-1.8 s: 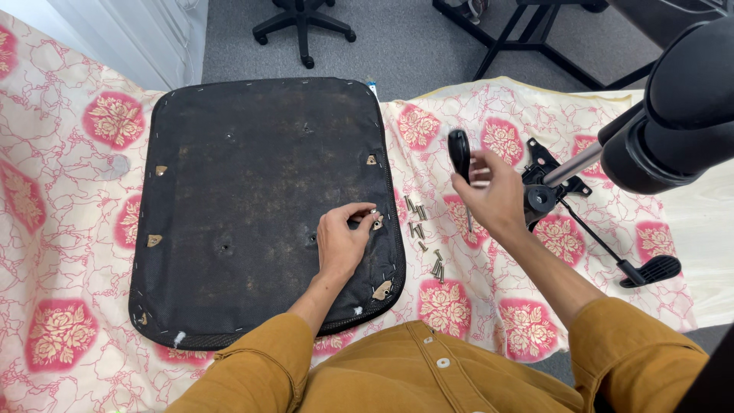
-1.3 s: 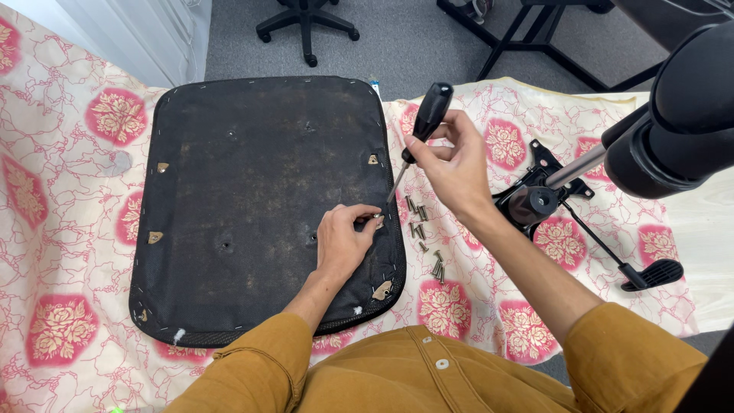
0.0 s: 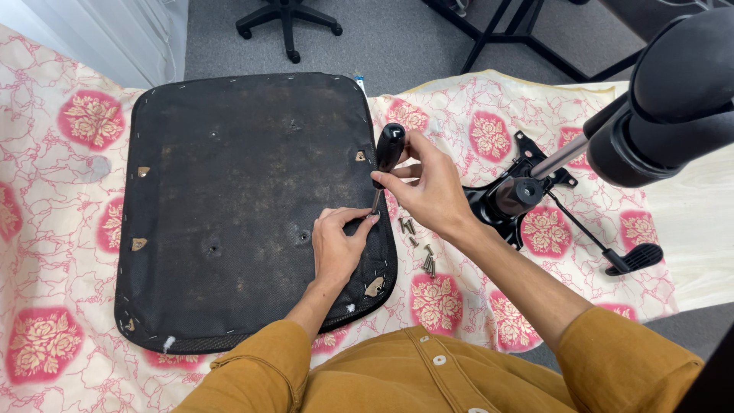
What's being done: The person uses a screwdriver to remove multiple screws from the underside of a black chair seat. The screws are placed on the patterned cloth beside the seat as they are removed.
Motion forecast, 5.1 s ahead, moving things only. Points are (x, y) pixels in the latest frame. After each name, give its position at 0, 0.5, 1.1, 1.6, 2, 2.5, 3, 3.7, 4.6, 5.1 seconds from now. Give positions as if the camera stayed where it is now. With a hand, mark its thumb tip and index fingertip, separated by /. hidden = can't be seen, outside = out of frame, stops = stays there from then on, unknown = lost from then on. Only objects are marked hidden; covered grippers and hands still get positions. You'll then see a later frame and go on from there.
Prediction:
black-handled screwdriver: (384, 165) (376, 166) (370, 165) (376, 177) (381, 178) (368, 177) (369, 184) (367, 190) (367, 191) (371, 183)
right hand: (375, 176)/(388, 153) (368, 178)/(383, 153) (367, 174)/(363, 114) (374, 179)/(373, 156) (381, 177)/(382, 161) (379, 184)/(364, 175) (376, 176)/(372, 174) (383, 188)/(366, 183) (370, 184)/(361, 181) (385, 186)/(375, 181)

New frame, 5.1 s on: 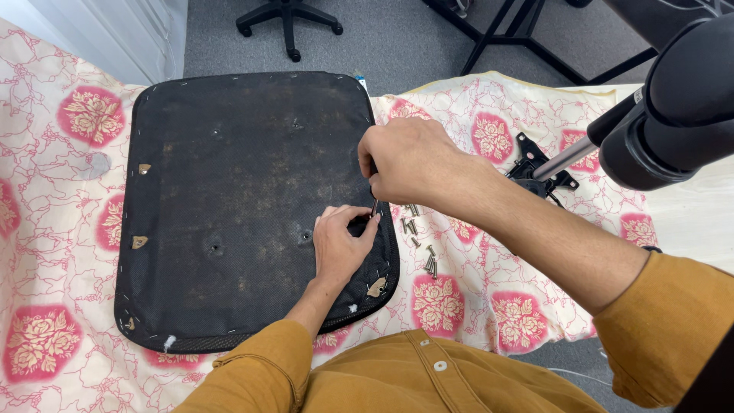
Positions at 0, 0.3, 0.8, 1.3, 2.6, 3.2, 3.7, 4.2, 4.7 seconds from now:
black-handled screwdriver: (375, 178) (375, 192) (374, 180) (387, 191) (386, 188) (378, 200) (383, 200) (384, 196) (385, 191)
right hand: (390, 181)/(379, 176) (363, 170)/(386, 167) (387, 181)/(373, 171) (387, 177)/(402, 175) (391, 199)/(391, 183) (386, 196)/(382, 193) (374, 196)/(391, 181) (392, 188)/(388, 187) (378, 190)/(388, 165)

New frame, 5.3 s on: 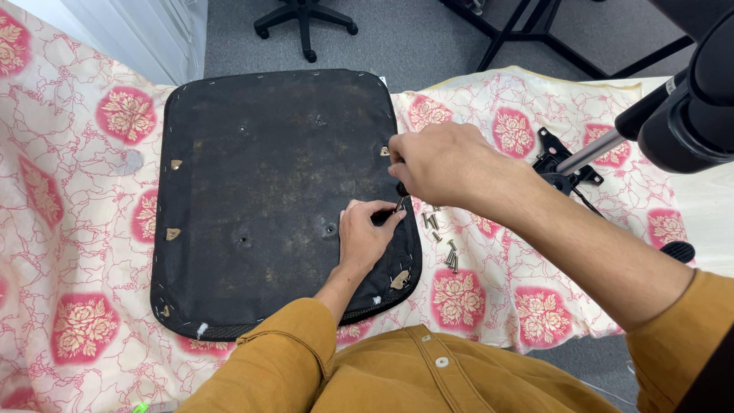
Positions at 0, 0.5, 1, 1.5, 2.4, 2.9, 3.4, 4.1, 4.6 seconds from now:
black-handled screwdriver: (404, 187) (415, 179) (409, 186) (411, 182) (415, 182) (413, 177) (415, 170) (411, 192) (413, 180)
right hand: (398, 170)/(407, 169) (427, 178)/(417, 169) (394, 158)/(436, 180) (433, 185)/(412, 170) (387, 141)/(445, 192) (402, 95)/(398, 159) (408, 129)/(410, 130) (394, 166)/(451, 191) (395, 113)/(396, 154)

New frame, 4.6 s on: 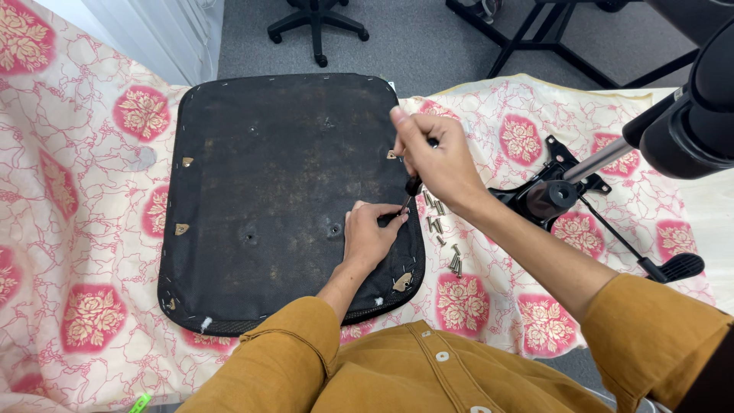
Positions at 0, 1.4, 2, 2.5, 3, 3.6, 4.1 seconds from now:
right hand: (398, 115)/(398, 155) (391, 181)/(396, 174) (390, 161)/(425, 173) (372, 151)/(425, 191) (389, 101)/(380, 143) (397, 137)/(389, 134) (415, 161)/(425, 155)

